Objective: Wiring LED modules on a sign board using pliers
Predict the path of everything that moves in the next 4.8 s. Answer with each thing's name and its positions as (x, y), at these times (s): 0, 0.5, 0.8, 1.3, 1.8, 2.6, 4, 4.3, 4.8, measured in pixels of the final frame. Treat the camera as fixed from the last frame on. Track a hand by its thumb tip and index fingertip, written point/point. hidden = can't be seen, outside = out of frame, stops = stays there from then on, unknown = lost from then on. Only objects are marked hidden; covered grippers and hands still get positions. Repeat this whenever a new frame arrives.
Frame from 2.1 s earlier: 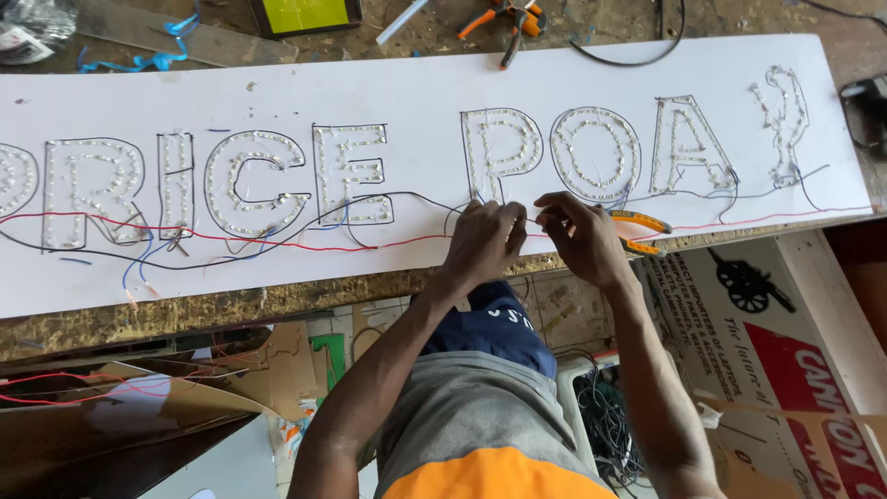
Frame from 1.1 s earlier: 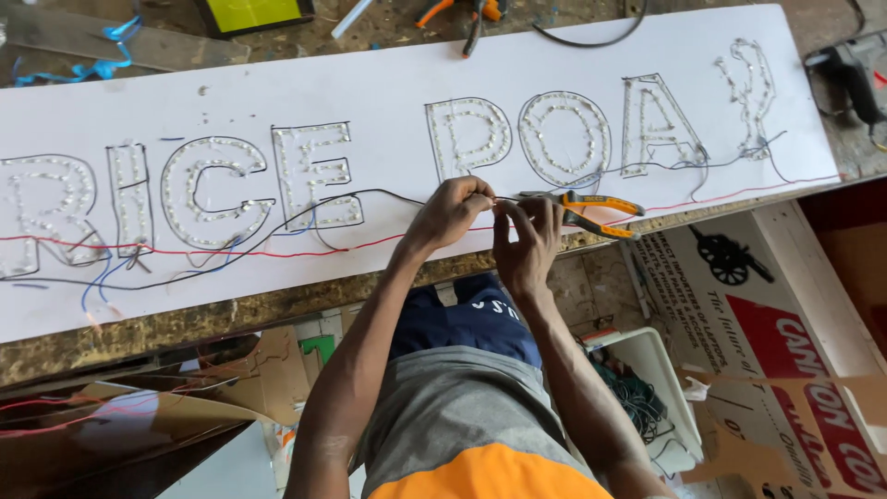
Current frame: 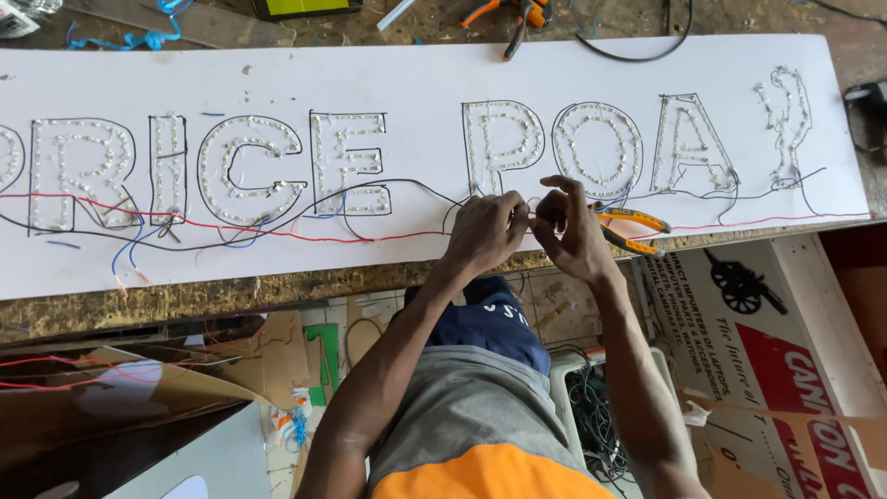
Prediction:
left hand: (527, 206)/(520, 218) (526, 212)/(514, 219) (518, 212)/(516, 217) (512, 229)/(517, 218) (511, 219)/(518, 216) (509, 215)/(516, 214) (521, 218)/(514, 225) stops
right hand: (533, 223)/(543, 185) (536, 214)/(524, 206) (536, 208)/(525, 208) (526, 213)/(528, 216) (549, 223)/(540, 198) (563, 198)/(556, 190) (530, 219)/(542, 206) (529, 214)/(527, 210) (528, 214)/(530, 216)

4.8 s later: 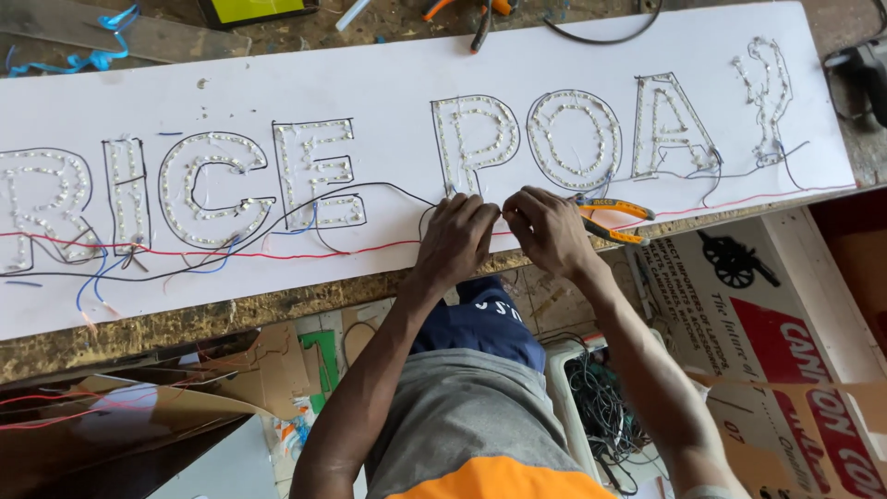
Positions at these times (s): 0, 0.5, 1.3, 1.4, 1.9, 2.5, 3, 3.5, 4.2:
right hand: (506, 214)/(508, 215) (508, 198)/(512, 190) (499, 187)/(506, 197) (512, 190)/(504, 185) (518, 219)/(526, 192) (519, 211)/(502, 211) (505, 208)/(505, 208) (513, 204)/(509, 187) (504, 189)/(498, 197)

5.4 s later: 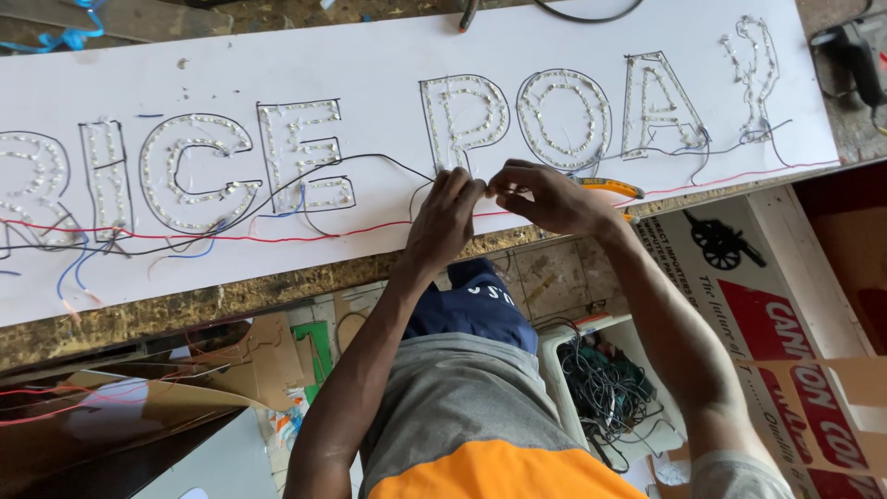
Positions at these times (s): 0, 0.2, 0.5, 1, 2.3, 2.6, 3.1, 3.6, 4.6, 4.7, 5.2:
right hand: (499, 198)/(501, 197) (493, 179)/(496, 173) (492, 185)/(496, 196) (493, 180)/(491, 197) (504, 189)/(498, 181) (500, 186)/(488, 189) (497, 198)/(495, 199) (495, 196)/(501, 202) (499, 190)/(490, 193) (496, 190)/(490, 191) (492, 183)/(485, 189)

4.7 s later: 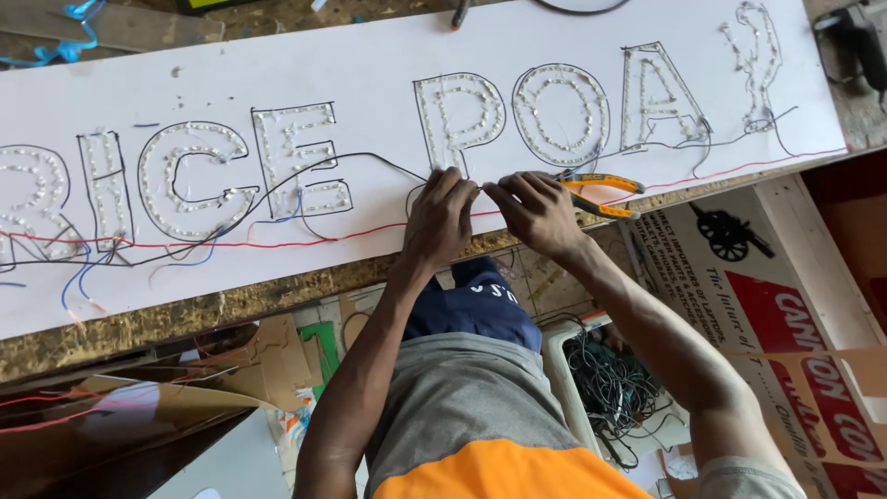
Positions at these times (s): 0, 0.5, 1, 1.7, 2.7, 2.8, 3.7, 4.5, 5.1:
orange-handled combination pliers: (588, 191) (588, 191) (588, 191) (588, 191) (603, 205) (607, 200) (497, 177) (535, 170) (370, 188)
long black wire: (383, 158) (381, 157) (383, 157) (387, 159) (397, 152) (397, 157) (398, 198) (385, 206) (341, 220)
left hand: (477, 192)/(474, 198) (476, 191)/(474, 199) (471, 199)/(480, 199) (488, 201)/(484, 200) (474, 200)/(470, 185) (474, 200)/(467, 189) (459, 205)/(438, 198) (381, 203)/(352, 209) (314, 225)/(308, 208)
right hand: (494, 190)/(487, 192) (489, 184)/(483, 189) (490, 195)/(487, 198) (497, 205)/(492, 204) (610, 225)/(606, 194) (611, 217)/(606, 188) (508, 197)/(508, 173) (532, 195)/(538, 167) (387, 216)/(385, 182)

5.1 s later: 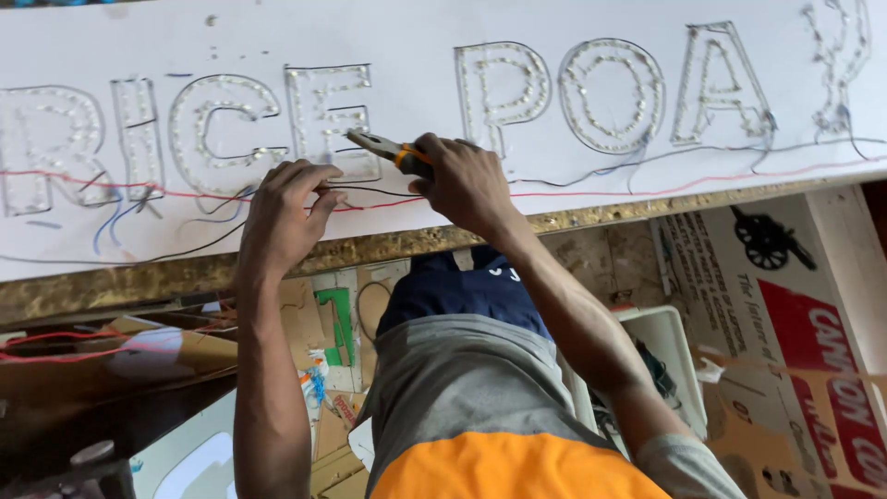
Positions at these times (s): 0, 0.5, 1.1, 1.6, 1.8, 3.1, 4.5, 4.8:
orange-handled combination pliers: (403, 158) (418, 144) (351, 157) (330, 161) (324, 154) (332, 139) (367, 160) (360, 174)
long black wire: (371, 189) (374, 184) (339, 184) (315, 182) (314, 183) (308, 170) (330, 168) (339, 173)
left hand: (345, 191)/(339, 173) (306, 186)/(301, 184) (322, 188)/(323, 184) (305, 199)/(302, 168) (307, 202)/(304, 184) (289, 179)/(300, 170) (319, 171)/(333, 174) (328, 186)/(348, 183)
right hand: (418, 188)/(419, 153) (424, 168)/(421, 139) (367, 184)/(350, 153) (351, 181)/(333, 148) (345, 182)/(325, 148) (319, 178)/(325, 148) (331, 177)/(356, 146) (333, 192)/(351, 160)

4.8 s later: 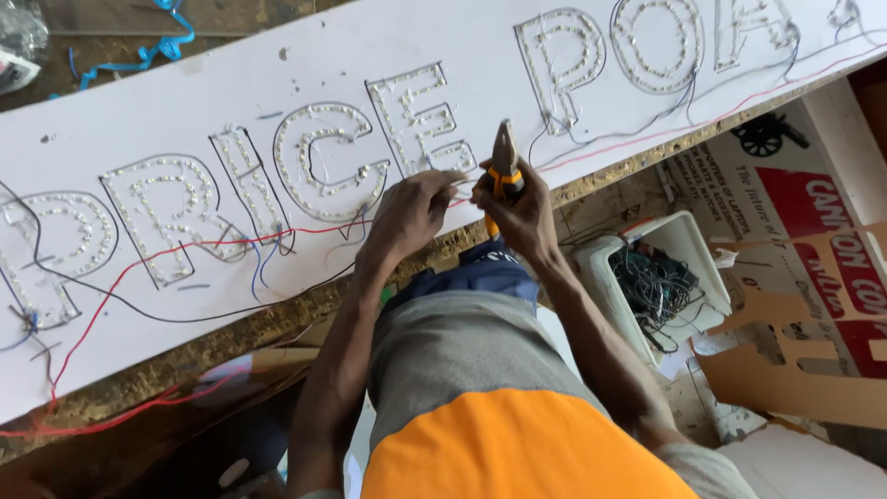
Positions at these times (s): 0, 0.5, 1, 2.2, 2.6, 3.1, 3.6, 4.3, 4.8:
short blue wire: hidden (458, 182) (439, 183) (436, 186) (438, 184) (437, 183) (441, 184) (447, 191) (451, 193)
left hand: (452, 192)/(465, 184) (452, 196)/(454, 162) (425, 202)/(427, 174) (410, 203)/(422, 166) (415, 205)/(425, 161) (434, 196)/(445, 182) (425, 195)/(442, 150) (466, 200)/(455, 184) (466, 202)/(462, 176)
right hand: (473, 198)/(483, 166) (491, 190)/(495, 164) (466, 199)/(476, 183) (472, 197)/(477, 176) (469, 199)/(473, 175) (470, 196)/(477, 173) (479, 196)/(480, 173) stops

